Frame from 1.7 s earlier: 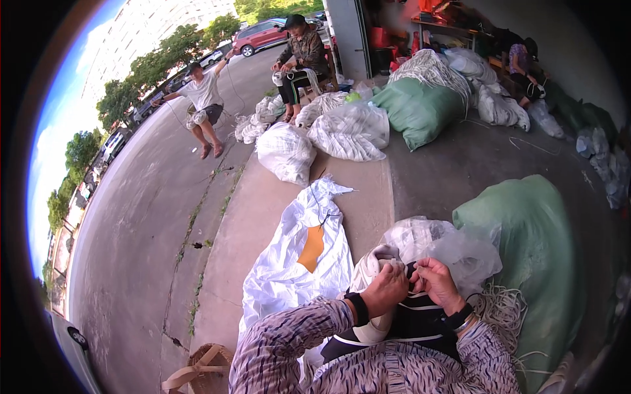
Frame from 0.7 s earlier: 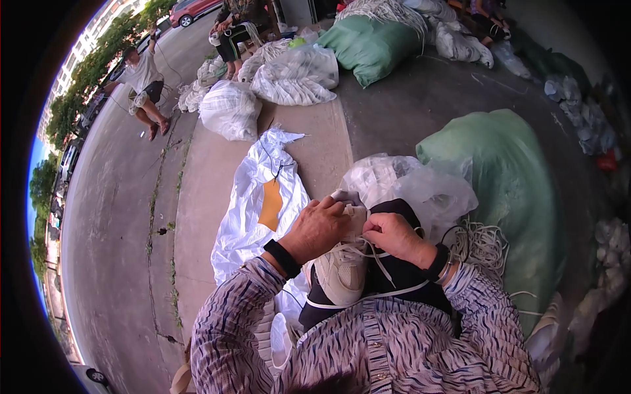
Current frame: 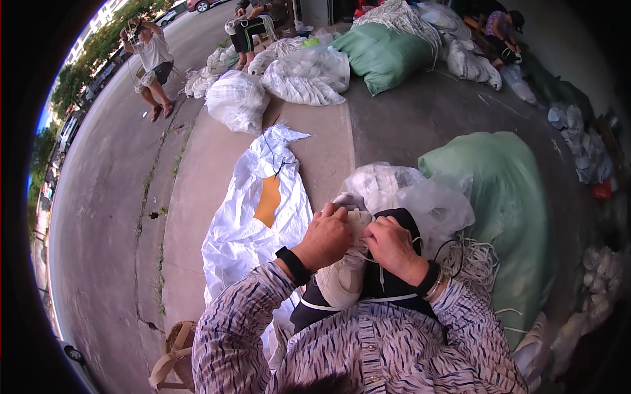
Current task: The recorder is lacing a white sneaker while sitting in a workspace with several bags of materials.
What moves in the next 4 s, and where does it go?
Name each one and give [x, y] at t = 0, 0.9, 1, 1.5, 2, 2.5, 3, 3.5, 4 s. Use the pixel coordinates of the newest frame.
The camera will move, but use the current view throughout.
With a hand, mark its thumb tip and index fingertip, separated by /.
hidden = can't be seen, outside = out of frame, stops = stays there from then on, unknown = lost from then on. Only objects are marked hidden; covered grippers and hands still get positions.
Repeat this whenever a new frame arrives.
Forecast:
white shoelace: [361, 254] [369, 247] [370, 243] [344, 257] [350, 243] [357, 251] [357, 248] [355, 248] [349, 250]
left hand: [348, 239]/[345, 236] [364, 241]/[356, 240] [365, 249]/[353, 250] [303, 208]/[321, 208] [152, 219]/[162, 212] [343, 259]/[343, 248] [333, 234]/[333, 230] [332, 254]/[327, 237] [324, 252]/[318, 252]
right hand: [369, 237]/[371, 235] [379, 251]/[388, 247] [379, 245]/[385, 241] [406, 241]/[397, 252] [500, 220]/[494, 230] [372, 263]/[369, 255] [381, 244]/[381, 234] [436, 236]/[435, 234] [369, 266]/[372, 260]

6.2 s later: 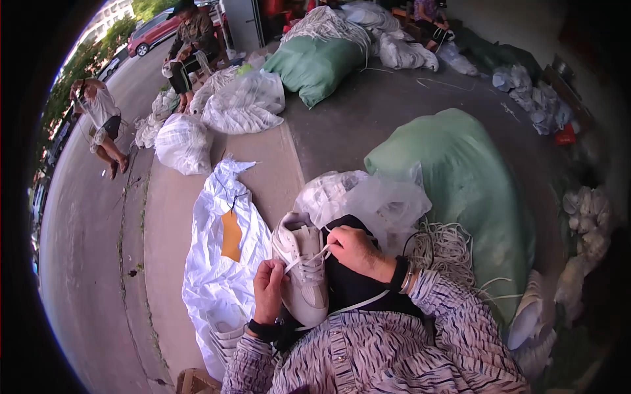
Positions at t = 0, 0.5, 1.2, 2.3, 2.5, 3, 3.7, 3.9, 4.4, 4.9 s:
white shoelace: [310, 261] [308, 269] [304, 262] [302, 268] [301, 269] [302, 268] [309, 264] [300, 264] [311, 271] [322, 258]
left hand: [278, 264]/[279, 266] [275, 262]/[273, 257] [230, 250]/[229, 248] [278, 270]/[282, 274] [276, 268]/[282, 276] [279, 264]/[285, 274] [294, 258]/[289, 258] [290, 254]/[292, 239] [293, 269]/[293, 257] [301, 260]/[312, 253]
right hand: [326, 246]/[327, 246] [323, 264]/[329, 268] [345, 259]/[347, 255] [323, 258]/[327, 260] [323, 259]/[325, 258] [322, 257]/[327, 258] [326, 252]/[316, 246] [320, 251]/[313, 250] [320, 258]/[321, 258] [322, 205]/[318, 213]

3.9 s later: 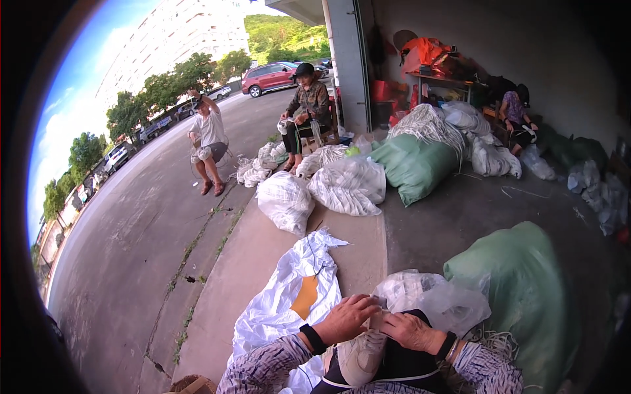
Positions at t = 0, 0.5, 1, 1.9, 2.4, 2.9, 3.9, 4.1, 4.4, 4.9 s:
white sneaker upper: [361, 347] [362, 349] [368, 344] [377, 342] [368, 344] [365, 349] [364, 343] [364, 343] [363, 346] [365, 340]
white shoelace: [373, 335] [378, 343] [394, 335] [440, 308] [382, 333] [376, 344] [385, 329] [391, 328] [417, 334] [385, 328]
left hand: [368, 324]/[375, 313] [365, 337]/[369, 328] [375, 332]/[386, 329] [401, 335]/[396, 330] [360, 329]/[370, 321] [359, 333]/[364, 314] [363, 336]/[359, 331] [366, 331]/[365, 327] [406, 331]/[412, 323] [270, 274]/[274, 278]
right hand: [393, 330]/[387, 327] [389, 336]/[390, 336] [411, 293]/[406, 299] [540, 234]/[530, 223] [445, 301]/[441, 299] [369, 329]/[369, 328] [484, 276]/[481, 280] [554, 258]/[554, 260] [588, 227]/[589, 235] [555, 285]/[552, 284]

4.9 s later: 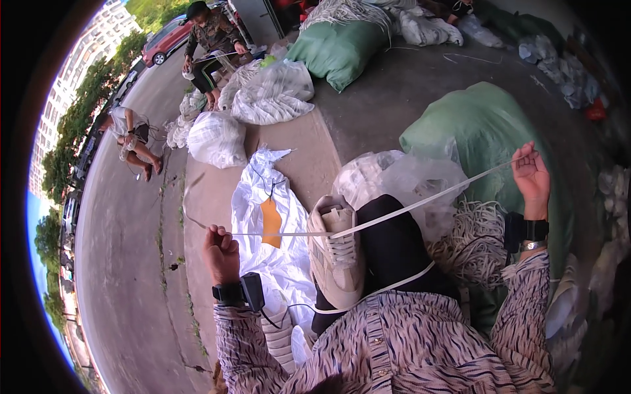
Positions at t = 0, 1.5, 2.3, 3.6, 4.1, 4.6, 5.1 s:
white sneaker upper: [336, 251] [336, 253] [340, 259] [350, 252] [342, 261] stops
white shoelace: [342, 236] [342, 246] [354, 241] [362, 227] [359, 230] [360, 234] [347, 231]
left hand: [210, 227]/[214, 229] [320, 240]/[325, 249] [333, 240]/[333, 227] [337, 196]/[346, 205] [343, 201]/[351, 204] [363, 208]/[366, 213] [273, 220]/[282, 218]
right hand: [537, 146]/[533, 145] [363, 231]/[366, 232] [369, 230]/[364, 228] [371, 187]/[370, 191] [348, 213]/[349, 216] [383, 169]/[384, 180] [456, 151]/[453, 155]

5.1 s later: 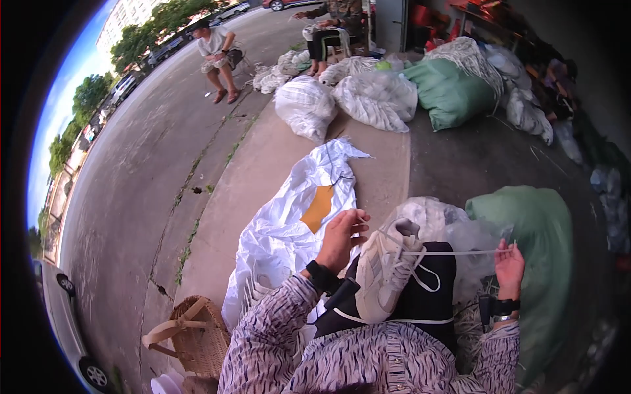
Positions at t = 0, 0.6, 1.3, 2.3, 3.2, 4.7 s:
left hand: [360, 208]/[369, 213] [282, 174]/[289, 178] [386, 246]/[383, 256] [399, 249]/[392, 247] [394, 244]/[389, 249] [391, 243]/[390, 255]
right hand: [518, 244]/[514, 246] [435, 261]/[433, 263] [424, 264]/[426, 268] [424, 261]/[424, 259] [429, 274]/[428, 270] [455, 247]/[455, 247]

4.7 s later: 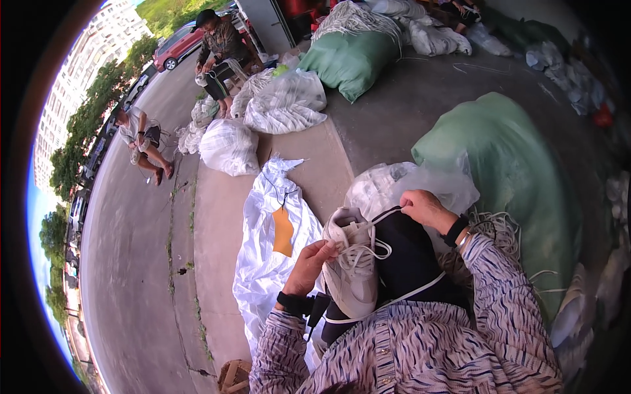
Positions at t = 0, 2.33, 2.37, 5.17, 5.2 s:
white sneaker upper: hidden [232, 290] [235, 297] [355, 259] [356, 257]
left hand: [331, 242]/[340, 251] [218, 269]/[225, 248] [212, 277]/[222, 252] [383, 306]/[360, 267] [383, 306]/[363, 268]
right hand: [403, 205]/[403, 204] [357, 209]/[348, 196] [345, 214]/[337, 201] unknown

